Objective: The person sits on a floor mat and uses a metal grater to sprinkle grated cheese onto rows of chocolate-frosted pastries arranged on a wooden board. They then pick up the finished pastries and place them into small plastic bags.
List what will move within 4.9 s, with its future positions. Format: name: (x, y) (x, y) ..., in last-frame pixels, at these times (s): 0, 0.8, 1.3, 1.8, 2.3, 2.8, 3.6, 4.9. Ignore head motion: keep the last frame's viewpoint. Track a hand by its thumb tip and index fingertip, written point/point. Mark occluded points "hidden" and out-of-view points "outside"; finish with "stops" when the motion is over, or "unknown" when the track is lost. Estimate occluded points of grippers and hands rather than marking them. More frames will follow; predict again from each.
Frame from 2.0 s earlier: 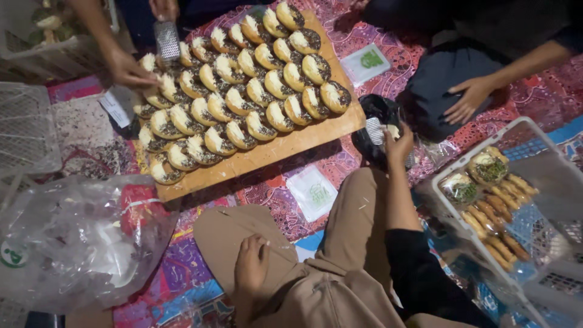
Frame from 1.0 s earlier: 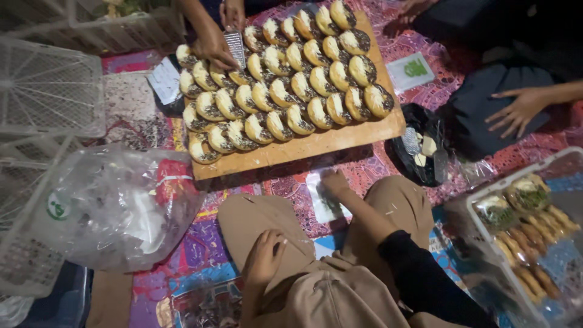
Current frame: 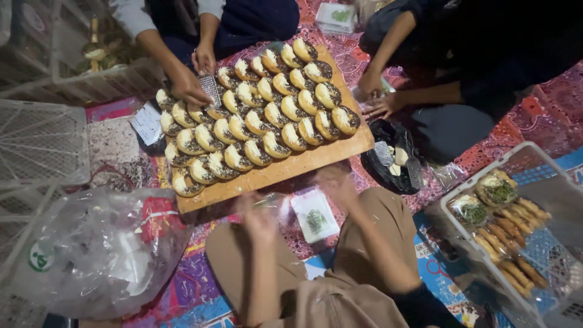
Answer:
chocolate and cheese donut: (345, 119) (356, 146) (294, 217) (272, 203) (252, 200) (267, 210) (299, 232) (267, 208)
small clear bag with green logo: (273, 205) (248, 229) (275, 214) (262, 203) (252, 201) (267, 213) (298, 239) (268, 208)
left hand: (247, 196)/(248, 193) (226, 226)/(239, 216) (261, 214)/(272, 196) (265, 213)/(272, 182) (244, 203)/(246, 180) (275, 205)/(264, 194) (292, 240)/(292, 233) (317, 207)/(323, 209)
right hand: (318, 184)/(316, 178) (344, 155)/(384, 136) (294, 233)/(311, 188) (274, 224)/(291, 175) (265, 215)/(284, 170) (288, 205)/(282, 181) (318, 225)/(315, 206) (324, 226)/(325, 220)

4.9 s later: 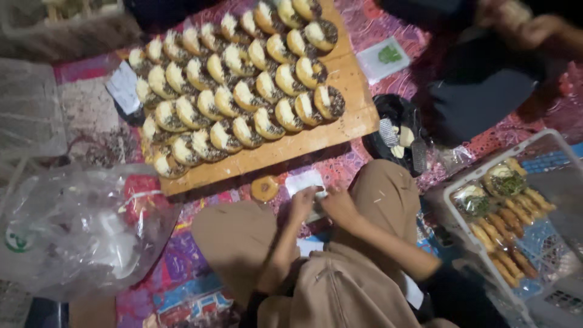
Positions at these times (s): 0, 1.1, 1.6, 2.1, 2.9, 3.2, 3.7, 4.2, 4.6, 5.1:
chocolate and cheese donut: (329, 102) (351, 121) (288, 197) (265, 198) (290, 213) (245, 258) (250, 239) (267, 191) (260, 197) (260, 197)
chocolate and cheese donut: (309, 108) (309, 108) (309, 108) (309, 108) (309, 108) (309, 108) (309, 108) (309, 108) (309, 108) (325, 115)
small clear bag with green logo: (312, 200) (261, 195) (283, 193) (266, 196) (289, 218) (245, 266) (250, 241) (267, 191) (260, 199) (260, 199)
small clear bag with green logo: hidden (310, 202) (310, 202) (310, 202) (310, 202) (310, 202) (310, 202) (310, 201) (317, 203) (265, 202)
left hand: (315, 187)/(322, 189) (241, 188)/(250, 180) (266, 188)/(265, 165) (275, 194)/(277, 172) (281, 220)/(276, 213) (231, 241)/(228, 239) (243, 250)/(239, 253) (275, 193)/(266, 181) (324, 203)/(300, 179) (248, 196)/(256, 191)
right hand: (322, 206)/(323, 200) (336, 133)/(376, 105) (291, 211)/(301, 163) (291, 193)/(296, 165) (298, 218)/(296, 215) (305, 211)/(293, 189) (274, 238)/(272, 242) (309, 202)/(311, 201) (312, 211)/(306, 190) (315, 124)/(351, 93)

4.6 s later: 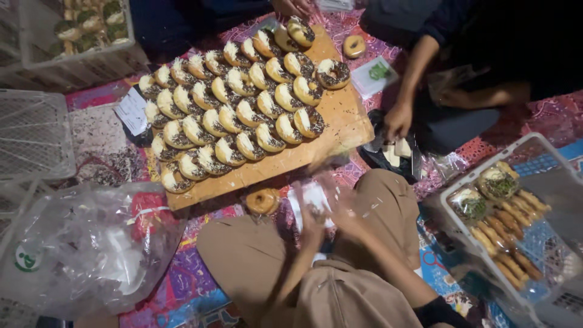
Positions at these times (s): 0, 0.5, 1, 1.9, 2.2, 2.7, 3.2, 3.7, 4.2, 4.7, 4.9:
chocolate and cheese donut: (309, 122) (320, 125) (317, 165) (262, 211) (264, 211) (287, 235) (285, 236) (244, 272) (247, 281) (260, 256) (255, 229)
small clear bag with green logo: (315, 208) (266, 210) (258, 202) (254, 212) (262, 211) (287, 234) (286, 243) (247, 275) (249, 284) (260, 258) (255, 231)
left hand: (323, 210)/(299, 188) (249, 206)/(257, 201) (235, 203)/(255, 188) (264, 222)/(270, 178) (258, 212)/(256, 182) (270, 217)/(271, 205) (277, 230)/(272, 224) (223, 248)/(224, 244) (219, 256)/(220, 255) (243, 268)/(240, 266) (239, 234)/(236, 230)
right hand: (312, 218)/(305, 198) (311, 134)/(344, 105) (313, 176)/(345, 136) (280, 217)/(299, 159) (289, 215)/(284, 166) (297, 230)/(273, 203) (291, 236)/(285, 228) (305, 226)/(288, 195) (293, 239)/(280, 212) (278, 254)/(281, 260) (340, 172)/(343, 174)

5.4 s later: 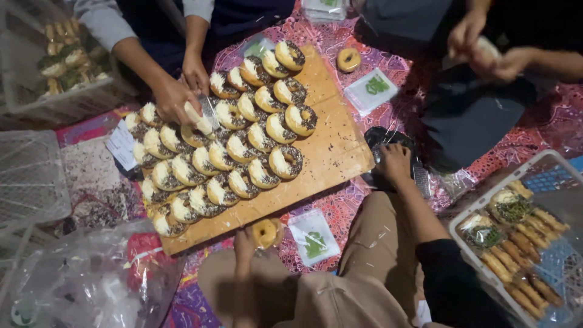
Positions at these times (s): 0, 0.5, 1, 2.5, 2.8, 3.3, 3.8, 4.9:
chocolate and cheese donut: (265, 233) (263, 239) (265, 246) stops
chocolate and cheese donut: (285, 161) (285, 161) (285, 161) (285, 161) (285, 161) (285, 161) (307, 161) (252, 250)
small clear bag with green logo: (265, 234) (263, 239) (265, 246) stops
small clear bag with green logo: (313, 238) (313, 238) (340, 268) (301, 271) (301, 257) (236, 256) (214, 273) (251, 232)
left hand: (250, 219)/(244, 215) (276, 252)/(267, 239) (321, 270)/(324, 243) (285, 250)/(297, 253) (290, 255)/(293, 247) (203, 247)/(211, 241) (186, 275)/(200, 258) (248, 256)/(245, 215)
right hand: (376, 161)/(377, 149) (388, 186)/(387, 178) (342, 254)/(336, 237) (299, 282)/(295, 269) (306, 283)/(291, 257) (273, 244)/(278, 233) (311, 185)/(338, 148) (287, 254)/(291, 217)

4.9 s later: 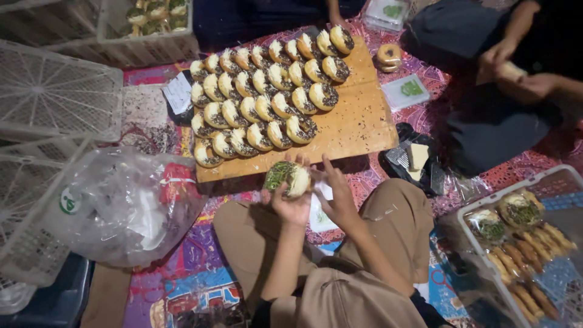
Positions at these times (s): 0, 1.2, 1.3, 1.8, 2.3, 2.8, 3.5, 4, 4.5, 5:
chocolate and cheese donut: (291, 198) (291, 198) (291, 198) (291, 198) (330, 208) (383, 221) hidden hidden hidden hidden
chocolate and cheese donut: (289, 179) (283, 222) (268, 228) (264, 248) (289, 203) (387, 208) outside hidden hidden hidden
small clear bag with green logo: (291, 198) (291, 198) (291, 198) (291, 198) (330, 208) (383, 221) hidden hidden hidden hidden
small clear bag with green logo: (284, 178) (284, 227) (272, 233) (266, 252) (290, 205) (376, 211) outside hidden hidden hidden
small clear bag with green logo: (322, 211) (322, 211) (322, 211) (322, 211) (322, 211) (322, 211) (322, 211) (322, 211) (329, 213) (346, 233)
left hand: (283, 186)/(285, 157) (274, 235)/(277, 229) (258, 223)/(254, 220) (250, 263)/(250, 265) (290, 199)/(281, 194) (368, 264)/(358, 206) (464, 265)/(461, 218) (280, 238)/(275, 231) (276, 236)/(272, 228) (354, 215)/(358, 209)
right hand: (315, 195)/(328, 160) (348, 199)/(337, 186) (343, 202)/(333, 186) (278, 251)/(281, 244) (292, 205)/(307, 199) (371, 262)/(400, 213) outside (538, 234)/(561, 227) (329, 204)/(331, 201) (349, 230)/(350, 221)

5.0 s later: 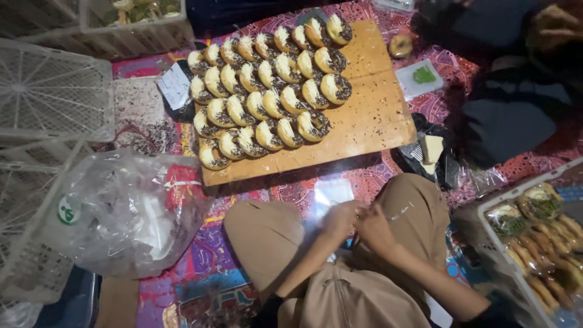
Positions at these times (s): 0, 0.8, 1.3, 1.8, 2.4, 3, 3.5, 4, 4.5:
chocolate and cheese donut: (335, 88) (363, 107) (346, 168) (296, 186) (333, 240) (314, 218) (251, 214) (253, 211) (293, 195)
small clear bag with green logo: (351, 228) (243, 202) (283, 178) (288, 185) (333, 242) (312, 223) (251, 216) (253, 212) (293, 195)
left hand: (358, 209)/(363, 202) (229, 205)/(229, 192) (268, 171)/(279, 165) (283, 182)/(279, 158) (330, 217)/(323, 196) (311, 235)/(313, 228) (237, 226)/(236, 226) (241, 227)/(240, 227) (286, 193)/(281, 192)
right hand: (354, 224)/(354, 216) (358, 126)/(386, 84) (340, 183)/(380, 132) (312, 203)/(336, 158) (336, 219)/(324, 193) (343, 218)/(340, 210) (286, 205)/(294, 207) (273, 213)/(275, 219) (333, 204)/(334, 199)

